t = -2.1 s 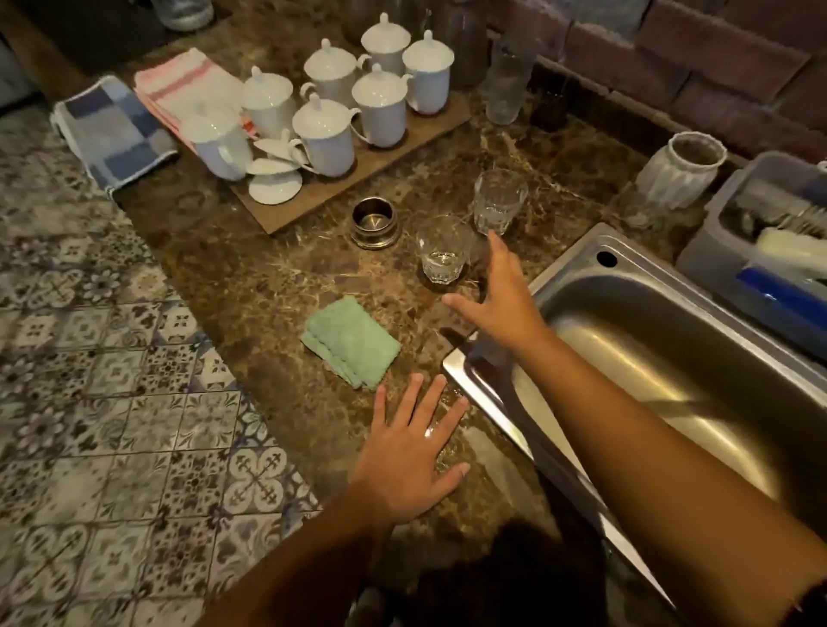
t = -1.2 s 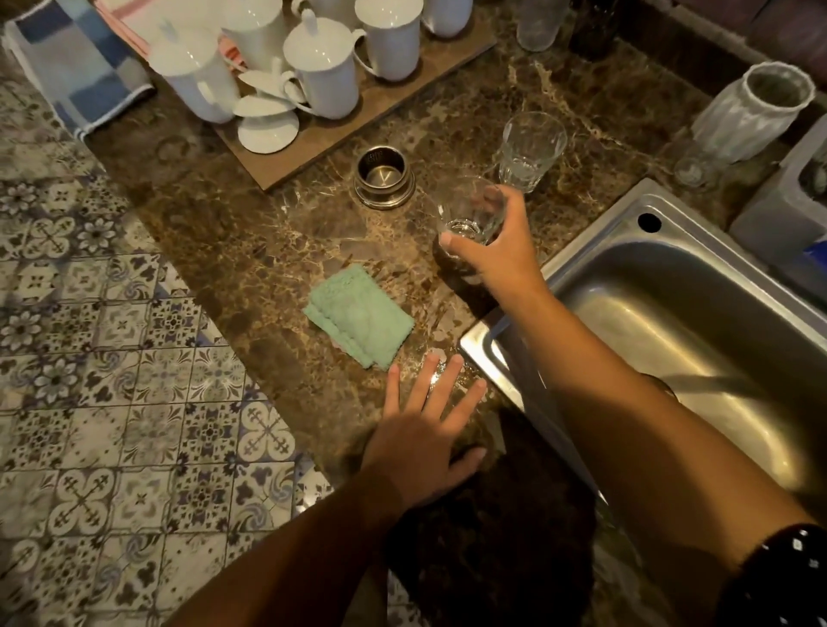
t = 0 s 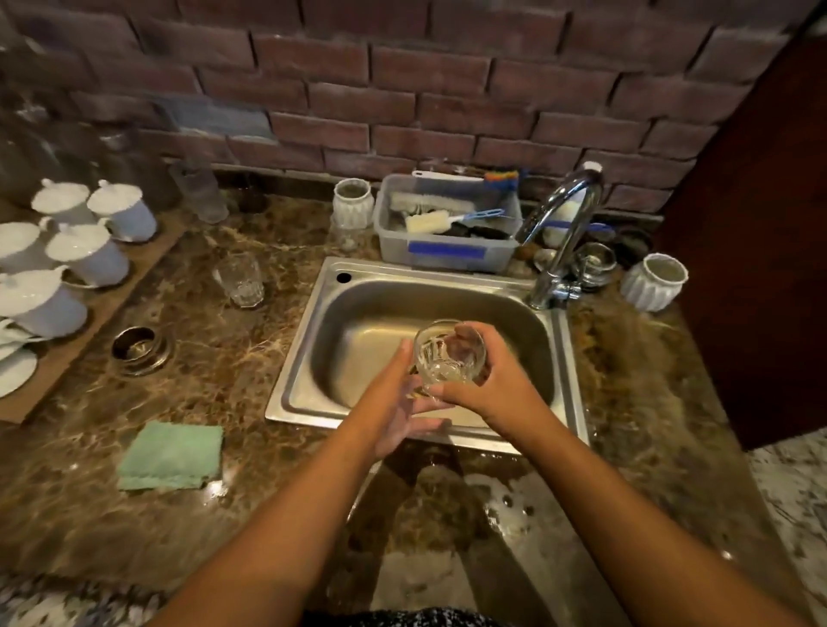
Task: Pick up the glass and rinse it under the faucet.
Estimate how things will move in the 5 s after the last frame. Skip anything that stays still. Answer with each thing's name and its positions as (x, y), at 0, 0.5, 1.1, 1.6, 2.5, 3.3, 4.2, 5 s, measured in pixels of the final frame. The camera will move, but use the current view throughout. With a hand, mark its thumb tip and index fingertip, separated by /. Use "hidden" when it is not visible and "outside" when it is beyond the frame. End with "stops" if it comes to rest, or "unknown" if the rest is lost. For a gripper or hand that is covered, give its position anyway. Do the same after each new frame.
clear faceted drinking glass: (448, 357) (483, 326) (501, 291) (510, 274) (494, 291) (489, 300) (485, 291) (486, 292)
chrome faucet handle: (566, 292) (566, 292) (571, 287) (564, 289) (563, 291) (573, 275) stops
left hand: (409, 342)/(440, 355) (460, 307)/(481, 322) (483, 276)/(495, 291) (506, 267)/(507, 286) (492, 277)/(486, 303) (484, 288)/(486, 301) (466, 275)/(476, 285) (466, 276)/(481, 281)
right hand: (432, 392)/(453, 332) (467, 348)/(481, 300) (576, 278)/(580, 270) (579, 260)/(560, 273) (587, 262)/(567, 276) (473, 330)/(465, 307) (482, 287)/(474, 279) (471, 298)/(463, 294)

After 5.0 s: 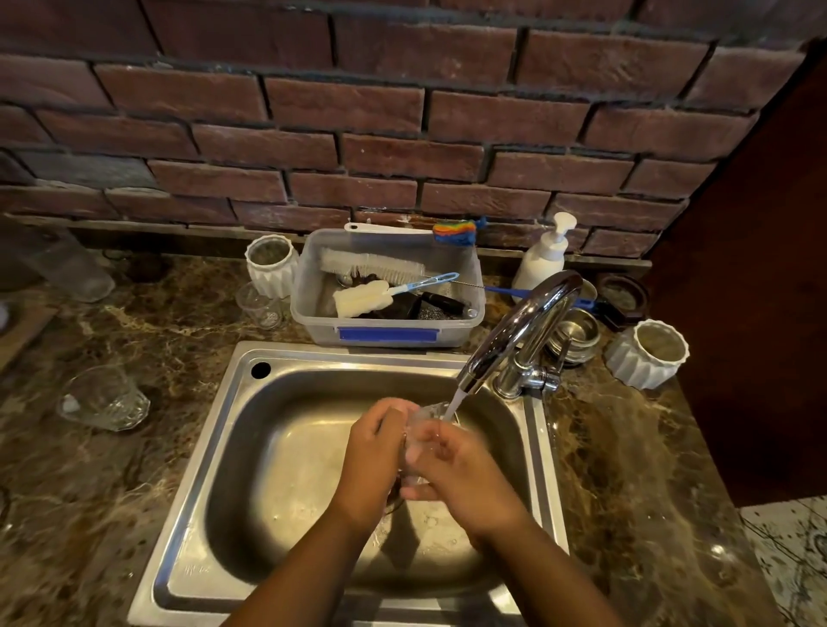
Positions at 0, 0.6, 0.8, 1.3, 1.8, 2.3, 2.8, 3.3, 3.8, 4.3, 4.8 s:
clear faceted drinking glass: (426, 437) (429, 448) (423, 437) (428, 438) (430, 422) (420, 426) (416, 427) (427, 437) (427, 440) (420, 422) (415, 422)
left hand: (401, 402)/(423, 407) (405, 412)/(422, 424) (400, 404)/(420, 416) (410, 403)/(427, 409) (403, 391)/(421, 395) (413, 402)/(431, 414) (400, 398)/(420, 411) (402, 398)/(418, 406) (397, 398)/(416, 410) (405, 398)/(422, 408) (411, 399)/(428, 414)
right hand: (406, 448)/(394, 440) (415, 437)/(393, 433) (409, 459)/(386, 455) (414, 434)/(390, 432) (410, 435)/(393, 434) (402, 465)/(391, 459) (396, 459)/(380, 455) (413, 425)/(394, 414) (415, 425)/(394, 423) (402, 450)/(384, 443) (409, 445)/(391, 449)

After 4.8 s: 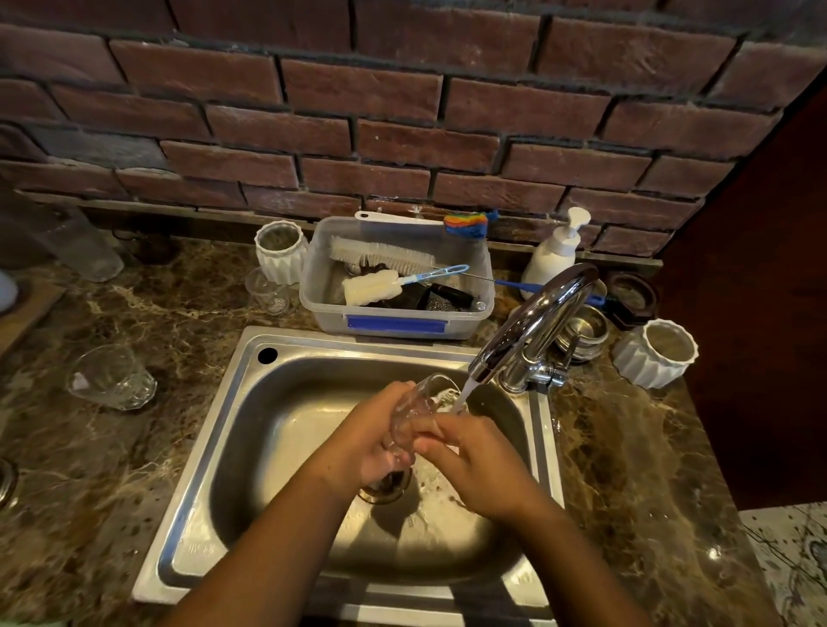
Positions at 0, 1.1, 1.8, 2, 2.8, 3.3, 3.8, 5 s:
clear faceted drinking glass: (423, 411) (435, 426) (425, 420) (430, 426) (421, 418) (432, 425) (428, 421) (427, 418)
left hand: (420, 388)/(435, 404) (430, 386)/(446, 402) (412, 384)/(447, 391) (409, 384)/(448, 406) (410, 383)/(446, 395) (411, 388)/(459, 410) (413, 377)/(452, 389) (418, 394)/(453, 401)
right hand: (417, 433)/(399, 436) (429, 397)/(418, 418) (403, 386)/(413, 373) (431, 360)/(430, 382) (403, 383)/(406, 367) (444, 358)/(439, 382) (425, 367)/(421, 370) (405, 396)/(416, 389)

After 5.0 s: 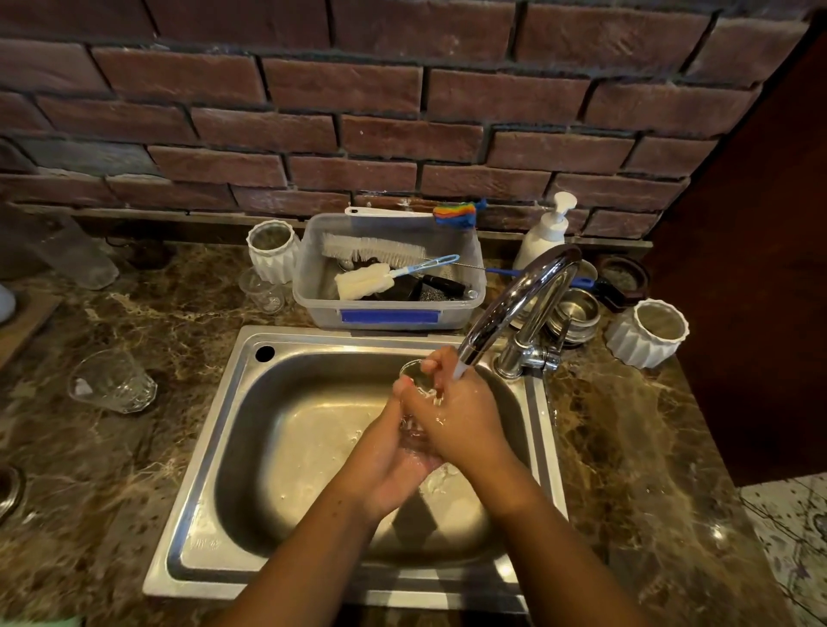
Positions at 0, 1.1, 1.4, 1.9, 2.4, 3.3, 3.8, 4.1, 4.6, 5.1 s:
left hand: (411, 381)/(447, 387) (410, 383)/(453, 400) (405, 378)/(448, 386) (417, 371)/(458, 386) (415, 379)/(463, 399) (419, 378)/(469, 404) (424, 376)/(430, 370) (402, 381)/(421, 393) (401, 382)/(421, 396) (400, 378)/(419, 389)
right hand: (398, 383)/(409, 377) (421, 356)/(429, 378) (411, 374)/(420, 388) (424, 345)/(425, 369) (423, 372)/(428, 406) (430, 357)/(426, 395) (435, 382)/(411, 395) (415, 415)/(392, 413) (418, 417)/(397, 407) (417, 413)/(393, 417)

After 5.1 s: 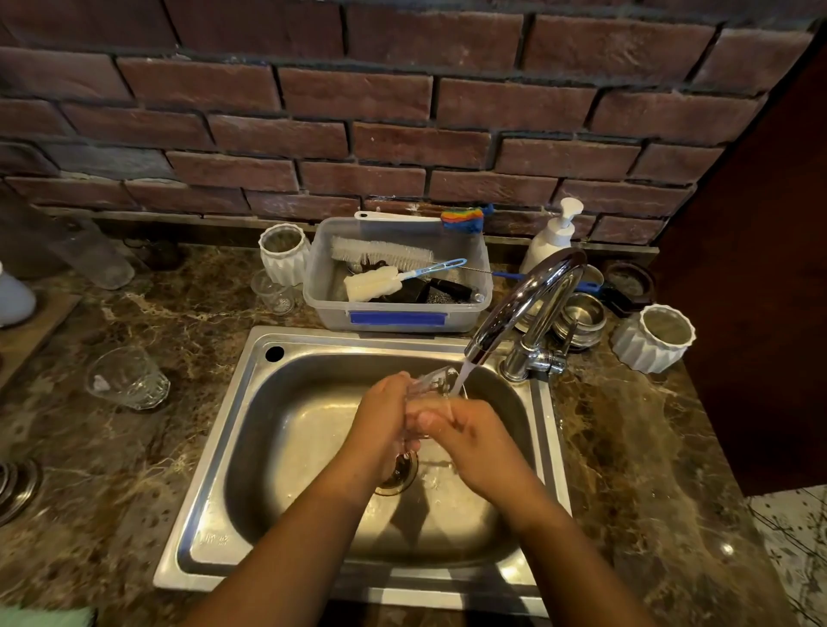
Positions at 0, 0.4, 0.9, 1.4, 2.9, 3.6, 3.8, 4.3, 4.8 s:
clear faceted drinking glass: (429, 401) (440, 412) (439, 410) (439, 397) (428, 429) (428, 477) (429, 472) (445, 422) (449, 407)
left hand: (408, 378)/(425, 389) (415, 369)/(432, 378) (423, 372)/(437, 374) (411, 366)/(431, 374) (414, 394)/(451, 422) (412, 434)/(452, 474) (416, 430)/(445, 465) (415, 376)/(440, 370) (409, 380)/(433, 374)
right hand: (424, 411)/(401, 415) (437, 390)/(417, 388) (435, 389)/(421, 385) (427, 393)/(412, 396) (426, 393)/(434, 377) (445, 436)/(428, 447) (446, 434)/(430, 447) (429, 439)/(446, 397) (427, 449)/(449, 379)

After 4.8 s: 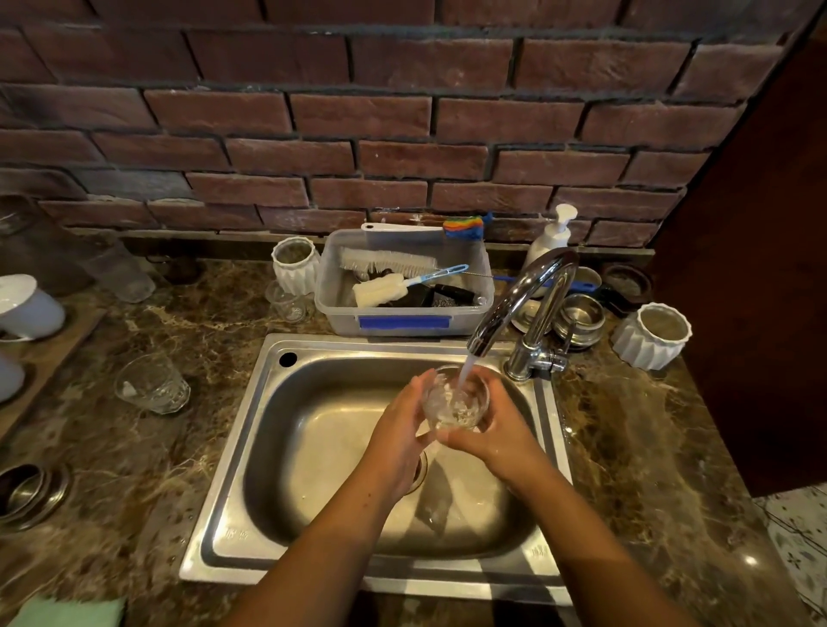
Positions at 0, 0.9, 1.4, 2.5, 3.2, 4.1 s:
clear faceted drinking glass: (455, 401) (451, 399) (448, 400) (439, 461) (430, 503) (590, 446)
left hand: (416, 376)/(439, 372) (421, 370)/(434, 358) (421, 372)/(433, 360) (416, 399)/(433, 395) (410, 440)/(446, 467) (508, 543)/(488, 513)
right hand: (435, 440)/(454, 374) (431, 442)/(448, 373) (430, 441)/(446, 371) (429, 452)/(432, 429) (426, 478)/(415, 483) (571, 463)/(600, 420)

